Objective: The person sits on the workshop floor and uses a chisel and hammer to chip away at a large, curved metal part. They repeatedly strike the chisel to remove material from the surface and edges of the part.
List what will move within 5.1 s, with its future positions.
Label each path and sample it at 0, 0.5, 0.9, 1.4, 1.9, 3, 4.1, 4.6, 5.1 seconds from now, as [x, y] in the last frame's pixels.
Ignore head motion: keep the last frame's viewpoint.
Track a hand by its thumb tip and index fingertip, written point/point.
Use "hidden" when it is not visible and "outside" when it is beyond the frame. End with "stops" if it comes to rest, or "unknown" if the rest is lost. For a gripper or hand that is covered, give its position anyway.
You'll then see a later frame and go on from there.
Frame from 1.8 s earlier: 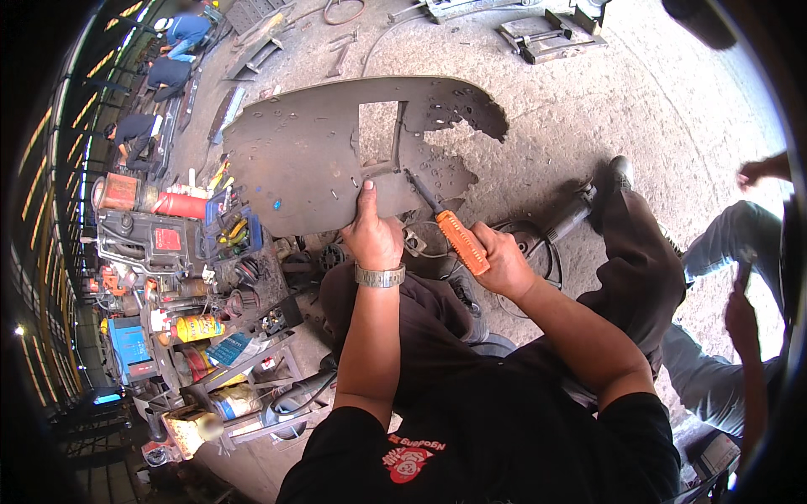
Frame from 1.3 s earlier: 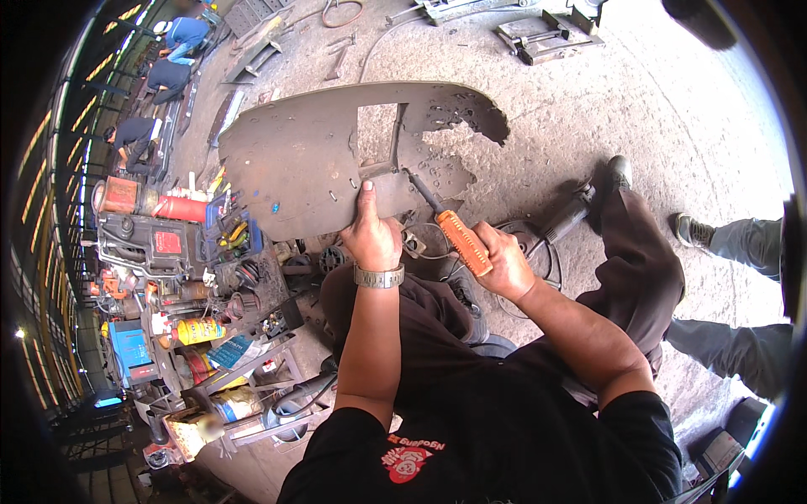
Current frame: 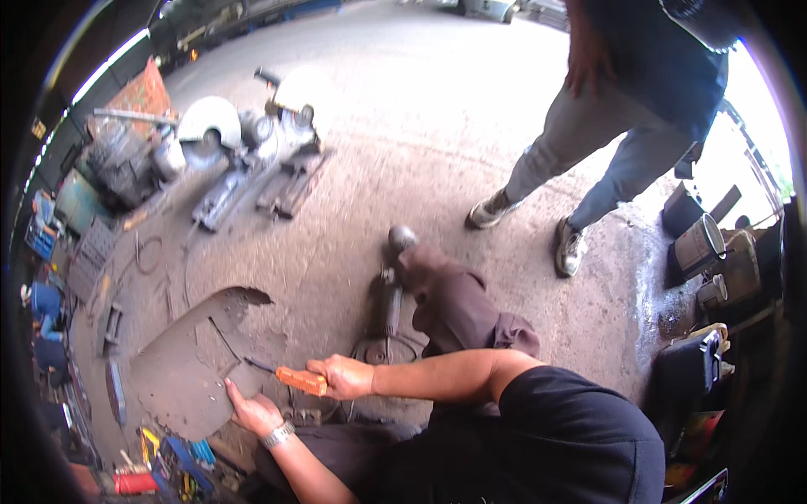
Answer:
curved grey panel with rectangular cutout: [195, 359] [196, 305] [185, 306] [190, 284] [186, 312] [186, 319] [192, 318] stops
orange-handled chisel-like tool: [290, 377] [294, 356] [289, 344] [299, 292] [299, 310] [289, 318] [294, 323] [300, 319] [300, 320]
left hand: [225, 381]/[226, 375] [228, 337]/[230, 330] [225, 339]/[234, 327] [221, 314]/[206, 307] [218, 331]/[208, 325] [215, 336]/[206, 333] [220, 337]/[208, 331] [224, 335]/[210, 330] [223, 337]/[215, 332]
right hand: [312, 391]/[317, 376] [310, 382]/[320, 357] [319, 367]/[315, 348] [316, 314]/[305, 288] [311, 329]/[299, 307] [301, 335]/[289, 314] [306, 343]/[292, 321] [311, 339]/[300, 318] [311, 340]/[299, 318]

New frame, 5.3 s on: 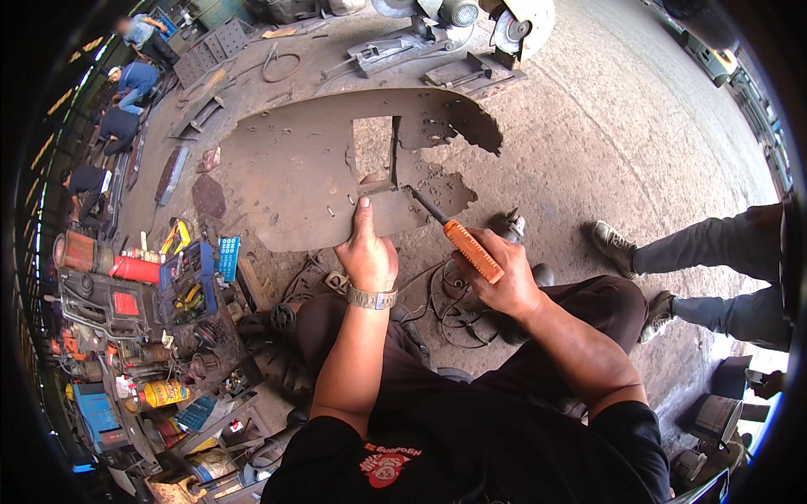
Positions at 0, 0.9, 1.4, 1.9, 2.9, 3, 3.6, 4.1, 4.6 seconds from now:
right hand: [461, 262]/[464, 233] [456, 263]/[460, 235] [454, 266]/[459, 236] [458, 269]/[459, 238] [462, 268]/[464, 240] [462, 270]/[464, 242] [462, 271]/[466, 244] [466, 268]/[470, 240] [467, 278]/[464, 244]

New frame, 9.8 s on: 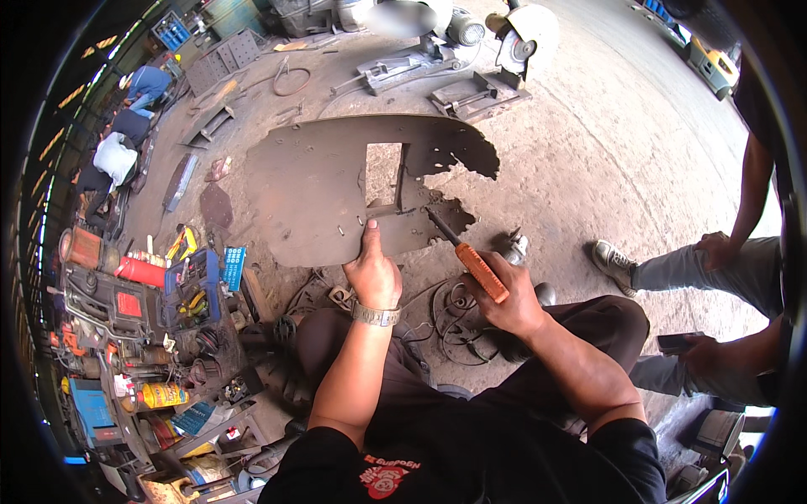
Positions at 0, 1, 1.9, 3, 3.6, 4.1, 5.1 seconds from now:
curved grey panel with rectangular cutout: [349, 184] [352, 184] [354, 184] [379, 174] [375, 187] [373, 184] [380, 185]
orange-handled chisel-like tool: [470, 257] [463, 258] [467, 257] [480, 228] [456, 257] stops
right hand: [468, 283]/[471, 259] [461, 285]/[465, 257] [466, 285]/[469, 257] [479, 250]/[484, 220] [455, 280]/[459, 249] [451, 286]/[452, 256] [456, 289]/[453, 256]

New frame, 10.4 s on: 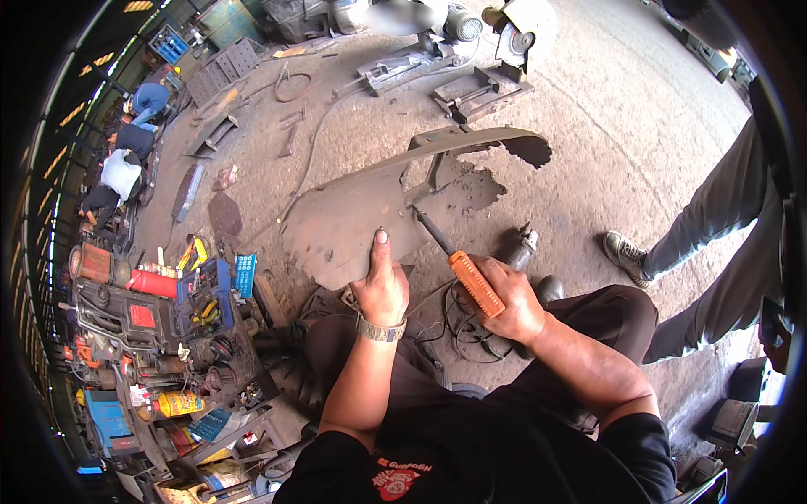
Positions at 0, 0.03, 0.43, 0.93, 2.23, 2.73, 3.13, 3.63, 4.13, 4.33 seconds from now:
curved grey panel with rectangular cutout: [390, 195] [388, 195] [373, 192] [372, 192] [388, 186] stops
orange-handled chisel-like tool: [463, 265] [463, 265] [464, 262] [508, 222] [474, 250] [470, 254] stops
left hand: [379, 234]/[367, 219] [378, 234]/[366, 219] [360, 229]/[352, 219] [370, 230]/[375, 225] [384, 231]/[367, 216] stops
right hand: [465, 293]/[465, 263] [465, 294]/[465, 264] [471, 286]/[468, 255] [493, 245]/[498, 223] [466, 272]/[473, 248] [461, 280]/[467, 250] stops

